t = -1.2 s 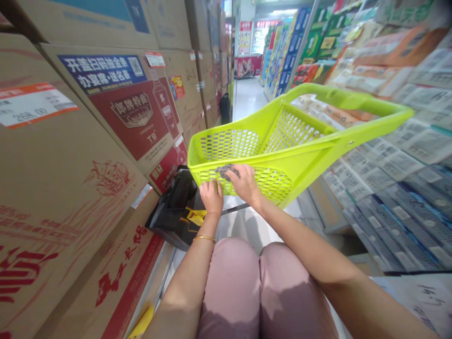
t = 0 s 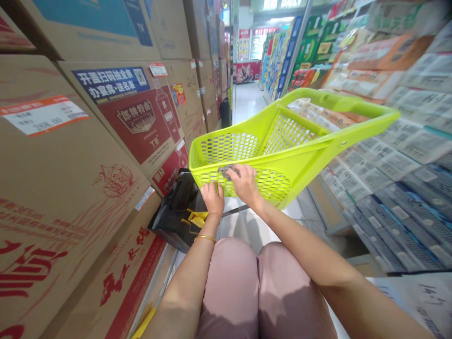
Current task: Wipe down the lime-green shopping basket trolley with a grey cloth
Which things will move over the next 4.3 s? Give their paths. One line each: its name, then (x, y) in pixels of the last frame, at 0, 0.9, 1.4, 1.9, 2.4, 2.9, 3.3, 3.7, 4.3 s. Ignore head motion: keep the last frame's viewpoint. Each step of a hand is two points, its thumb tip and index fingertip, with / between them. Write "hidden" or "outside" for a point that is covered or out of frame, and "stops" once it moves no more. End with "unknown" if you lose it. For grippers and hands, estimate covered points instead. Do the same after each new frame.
grey cloth: (227, 171) (228, 185) (225, 178) (224, 194) (215, 174) (218, 193) (217, 183) (211, 175) (220, 195)
left hand: (218, 184)/(218, 184) (218, 185)/(218, 184) (217, 185)/(218, 185) (212, 187)/(209, 185) (210, 182)/(212, 188) stops
right hand: (232, 177)/(226, 173) (231, 189)/(226, 186) (229, 186)/(224, 183) (230, 200)/(224, 199) (220, 179)/(216, 176) (220, 199)/(218, 197) (221, 187)/(217, 184) (217, 183)/(212, 179) (223, 200)/(221, 199)

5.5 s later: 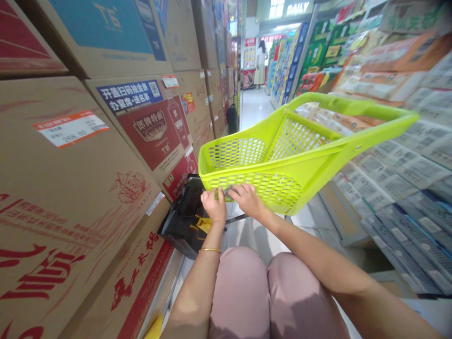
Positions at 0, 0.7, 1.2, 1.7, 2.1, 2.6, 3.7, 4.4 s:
grey cloth: (229, 190) (232, 172) (235, 183) (230, 169) (261, 168) (248, 174) (250, 177) (264, 168)
lime-green shopping trolley: (279, 157) (281, 157) (279, 158) (285, 159) (293, 161) (301, 163) (321, 170) (308, 158)
left hand: (220, 189)/(219, 190) (222, 173)/(224, 168) (224, 171)/(226, 173) (227, 173)/(229, 176) (239, 174)/(241, 178) (244, 179)/(247, 181) (243, 179)/(249, 182) (250, 174)/(252, 177)
right hand: (233, 196)/(229, 193) (235, 183)/(229, 178) (240, 187)/(234, 185) (236, 177)/(229, 169) (270, 175)/(260, 166) (254, 180)/(246, 171) (254, 184)/(249, 172) (273, 174)/(267, 169)

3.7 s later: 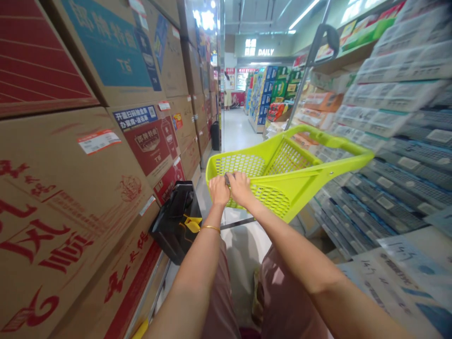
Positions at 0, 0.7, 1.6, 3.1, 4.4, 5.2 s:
grey cloth: (227, 180) (238, 174) (245, 171) (230, 173) (250, 170) (248, 170)
lime-green shopping trolley: (274, 173) (266, 166) (264, 167) (261, 166) (264, 166) (266, 165)
left hand: (223, 182)/(227, 184) (228, 178)/(230, 181) (229, 176)/(231, 180) (227, 177)/(229, 180) (230, 173)/(230, 177) (244, 173)/(244, 176)
right hand: (230, 184)/(227, 176) (244, 177)/(240, 174) (249, 176)/(246, 169) (233, 179)/(228, 172) (254, 175)/(250, 168) (254, 177)/(249, 169)

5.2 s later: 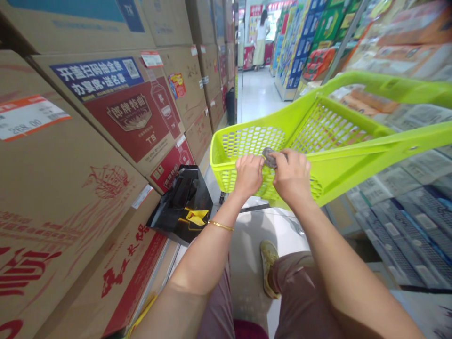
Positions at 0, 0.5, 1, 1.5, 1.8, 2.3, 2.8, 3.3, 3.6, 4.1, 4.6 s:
grey cloth: (270, 157) (273, 158) (270, 159) (277, 158) (263, 160) (293, 155) (262, 160) (300, 153) (294, 155) (285, 158) (308, 155)
left hand: (262, 162)/(263, 166) (260, 164)/(263, 166) (260, 164)/(262, 166) (261, 163)/(263, 166) (255, 165)/(260, 166) (261, 162)/(262, 166) (255, 164)/(260, 167) (262, 160)/(262, 165) (265, 161)/(267, 162) (277, 160)/(276, 163) (278, 159)/(277, 162)
right hand: (278, 169)/(272, 156) (279, 169)/(272, 156) (279, 171)/(271, 157) (281, 170)/(275, 156) (265, 169)/(260, 158) (301, 168)/(294, 153) (265, 169)/(260, 158) (309, 166)/(301, 150) (302, 168)/(291, 153) (296, 169)/(285, 153) (322, 167)/(311, 149)

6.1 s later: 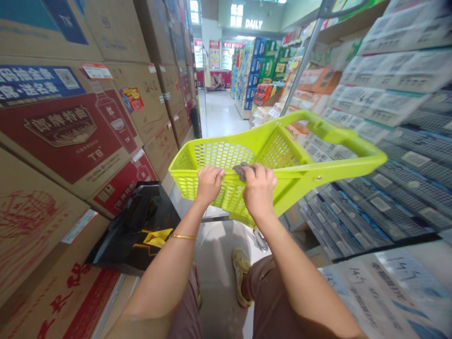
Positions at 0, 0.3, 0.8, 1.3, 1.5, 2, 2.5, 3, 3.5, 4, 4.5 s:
grey cloth: (241, 170) (253, 169) (236, 170) (262, 167) (237, 171) (262, 167) (236, 170) (262, 165) (246, 169) (276, 161) (254, 167)
left hand: (223, 171)/(224, 176) (223, 172)/(224, 177) (232, 172)/(233, 179) (233, 171)/(234, 177) (232, 171)/(232, 178) (232, 171)/(232, 177) (229, 170)/(229, 178) (227, 169)/(227, 177) (241, 172)/(243, 177) (250, 170)/(250, 170) (244, 172)/(246, 178)
right hand: (250, 179)/(243, 169) (262, 178)/(255, 167) (244, 177)/(238, 169) (272, 175)/(264, 164) (244, 176)/(240, 169) (271, 175)/(263, 164) (241, 174)/(238, 169) (269, 174)/(261, 165) (251, 172)/(249, 169) (285, 175)/(278, 159) (258, 181)/(251, 167)

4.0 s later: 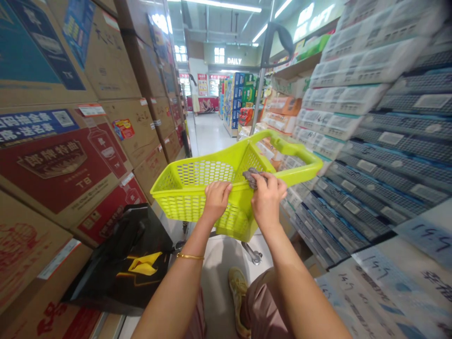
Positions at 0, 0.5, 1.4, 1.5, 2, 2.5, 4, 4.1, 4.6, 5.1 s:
grey cloth: (251, 177) (233, 183) (258, 178) (246, 181) (236, 182) (245, 181) (251, 182) (253, 182) (234, 203) (240, 188)
right hand: (260, 188)/(252, 175) (238, 196)/(231, 184) (265, 190)/(259, 177) (248, 196)/(243, 180) (240, 195)/(234, 184) (240, 192)/(236, 184) (250, 196)/(242, 186) (252, 195)/(245, 184) (234, 210)/(229, 204) (241, 192)/(235, 184)

